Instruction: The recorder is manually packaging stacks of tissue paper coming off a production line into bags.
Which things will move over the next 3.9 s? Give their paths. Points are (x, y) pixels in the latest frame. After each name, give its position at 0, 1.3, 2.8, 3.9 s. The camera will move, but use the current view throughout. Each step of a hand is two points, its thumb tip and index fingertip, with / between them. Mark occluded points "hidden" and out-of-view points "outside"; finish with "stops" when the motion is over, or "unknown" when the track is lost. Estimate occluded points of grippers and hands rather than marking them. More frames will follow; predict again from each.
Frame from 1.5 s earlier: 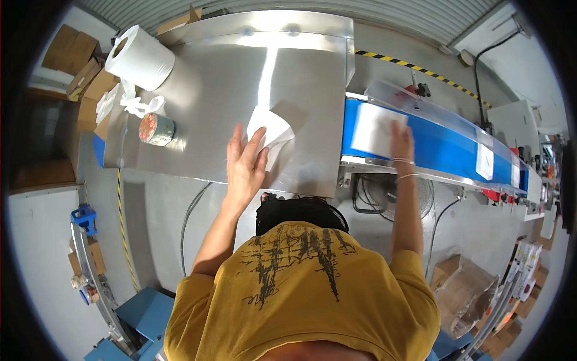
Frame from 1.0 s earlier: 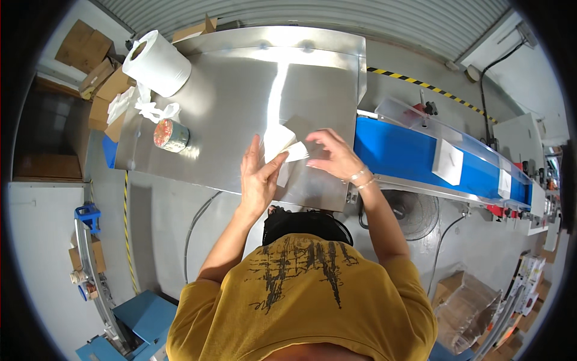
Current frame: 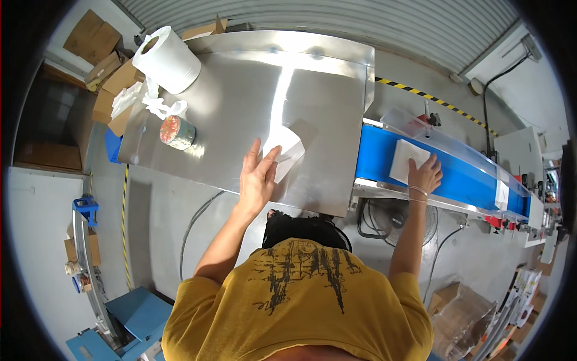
small white tissue stack: (408, 162) (499, 191) hidden hidden
small white tissue stack: (290, 155) (383, 153) (514, 201) hidden
small white tissue stack: (279, 144) (265, 143) (469, 177) hidden
left hand: (272, 165)/(278, 148) (246, 157)/(255, 145) (337, 181)/(342, 169) (327, 331)/(342, 337)
right hand: (411, 156)/(427, 154) (393, 144)/(394, 144) (471, 214)/(468, 212) (241, 286)/(244, 283)

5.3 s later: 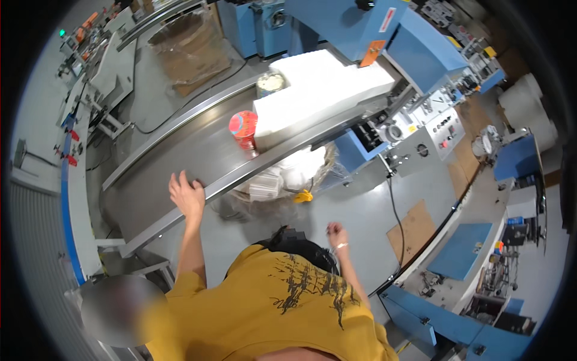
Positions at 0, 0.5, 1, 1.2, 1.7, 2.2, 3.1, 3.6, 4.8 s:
red cylindrical can: (244, 129) (243, 126) (218, 115) (218, 115) (218, 115) (218, 115) (218, 115) (218, 115) (228, 76)
long row of white folded tissues: (311, 108) (311, 108) (309, 103) (315, 97) (314, 99) (310, 101) (302, 107) (222, 143) (208, 146)
left hand: (193, 184)/(181, 173) (239, 153)/(230, 132) (249, 123)/(247, 133) (263, 118)/(249, 126) (263, 122)/(248, 127) (266, 122)/(250, 126) (270, 118)/(251, 119) (176, 173)/(172, 172) (183, 170)/(172, 170)
right hand: (328, 224)/(326, 227) (252, 139)/(248, 128) (284, 143)/(281, 131) (346, 111)/(349, 106) (359, 104)/(362, 93) (355, 99)/(359, 92) (340, 99)/(345, 98) (263, 124)/(268, 126) (224, 91)/(232, 58)

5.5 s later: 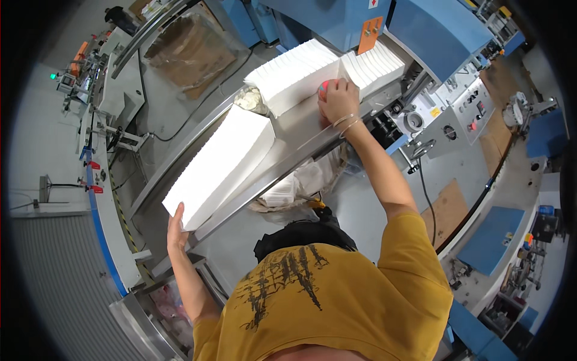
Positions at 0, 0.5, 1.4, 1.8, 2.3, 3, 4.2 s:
long row of white folded tissues: (221, 167) (214, 174) (189, 201) (187, 205) (139, 288) (154, 333) (152, 336)
left hand: (180, 204)/(183, 202) (175, 205)/(184, 203) (165, 221)/(171, 215) (170, 229)/(165, 216) (147, 309)/(137, 306) (156, 348)/(167, 347) (139, 305)/(145, 309)
right hand: (317, 98)/(328, 86) (230, 138)/(243, 120) (191, 188)/(212, 155) (198, 196)/(207, 177) (136, 273)/(129, 257) (135, 323)/(138, 318) (164, 355)/outside

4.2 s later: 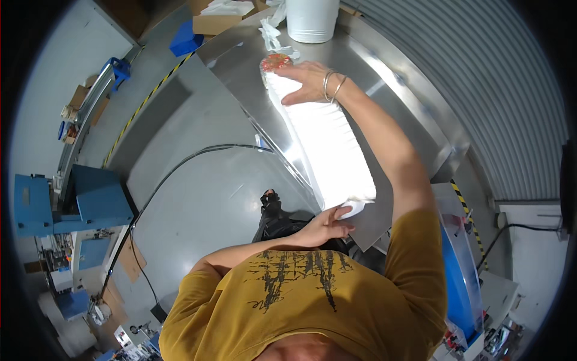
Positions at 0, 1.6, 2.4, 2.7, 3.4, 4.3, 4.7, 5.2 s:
long row of white folded tissues: (323, 144) (329, 125) (326, 124) (322, 125) (321, 120) (319, 113) (315, 112) (314, 108)
small white tissue stack: hidden (435, 218) (470, 274) (470, 274) (470, 274) hidden hidden hidden
small white tissue stack: hidden hidden (403, 210) (425, 224) (487, 307) stops
small white tissue stack: hidden hidden hidden hidden (430, 224) (479, 285) stops
small white tissue stack: hidden hidden hidden hidden hidden (443, 197) (402, 193) (482, 287)
left hand: (344, 231)/(348, 202) (355, 190)/(359, 179) (344, 175)/(358, 164) (337, 171)/(350, 162) (336, 164)/(348, 157) (333, 165)/(345, 160) (326, 152)/(336, 141) (327, 159)/(340, 153)
right hand: (288, 103)/(286, 74) (369, 195)/(378, 184) (372, 198)/(377, 188) (426, 228)/(431, 230) (426, 225)/(437, 228) (391, 203)/(411, 191) (391, 190)/(394, 193) (354, 178)/(366, 160)

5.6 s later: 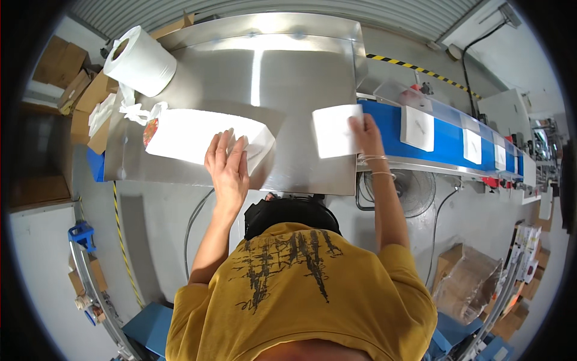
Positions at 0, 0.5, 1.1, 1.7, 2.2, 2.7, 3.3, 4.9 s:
long row of white folded tissues: (207, 138) (203, 135) (203, 136) (199, 136) (195, 133) (197, 134) (195, 135) (190, 133)
small white tissue stack: (337, 131) (455, 147) (455, 147) (455, 147) (455, 147) (455, 147) hidden hidden
small white tissue stack: hidden (254, 156) (385, 125) (460, 152) (460, 152) (460, 152) (460, 152) hidden
small white tissue stack: hidden hidden hidden (341, 122) (444, 144) stops
small white tissue stack: hidden hidden hidden hidden (254, 147) (395, 128) (431, 135) (431, 135)
small white tissue stack: hidden hidden hidden hidden hidden hidden (323, 122) (440, 129)
left hand: (242, 156)/(244, 140) (252, 160)/(256, 146) (239, 154)/(243, 140) (229, 153)/(227, 137) (233, 155)/(233, 135) (226, 152)/(229, 138) (215, 147)/(215, 131) (215, 145)/(212, 137)
right hand: (348, 121)/(352, 121) (287, 152)/(284, 124) (383, 119)/(397, 110) (366, 114)/(370, 120) (266, 144)/(263, 129) (377, 114)/(391, 102) (361, 115)/(366, 116) (377, 122)/(384, 115)

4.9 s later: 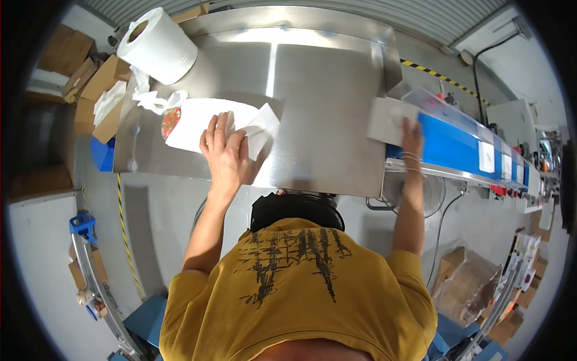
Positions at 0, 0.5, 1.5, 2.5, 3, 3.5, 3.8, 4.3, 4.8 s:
long row of white folded tissues: (216, 126) (214, 124) (211, 126) (207, 126) (204, 127) (208, 124) (202, 123) stops
small white tissue stack: (391, 121) (447, 140) (447, 140) hidden hidden hidden hidden hidden hidden
small white tissue stack: (262, 129) (261, 128) (490, 156) (490, 156) hidden hidden hidden hidden hidden
small white tissue stack: hidden hidden (368, 124) (501, 168) (501, 168) (501, 168) (501, 168) hidden hidden
small white tissue stack: hidden hidden hidden (352, 127) (479, 159) stops
small white tissue stack: hidden hidden hidden hidden (244, 132) (370, 125) (425, 134) stops
small white tissue stack: hidden hidden hidden hidden hidden hidden (232, 125) (293, 125) (424, 133)
left hand: (243, 141)/(241, 132) (249, 140)/(237, 120) (231, 136)/(229, 117) (228, 133)/(226, 116) (229, 141)/(235, 128) (214, 133)/(215, 118) (221, 138)/(225, 123) (208, 133)/(203, 115) (213, 135)/(217, 124)
right hand: (400, 126)/(406, 119) (271, 140)/(276, 102) (386, 132)/(387, 116) (373, 118)/(373, 120) (295, 130)/(291, 104) (385, 120)/(387, 114) (373, 113)/(383, 97) (310, 116)/(314, 113) (332, 114)/(338, 94)

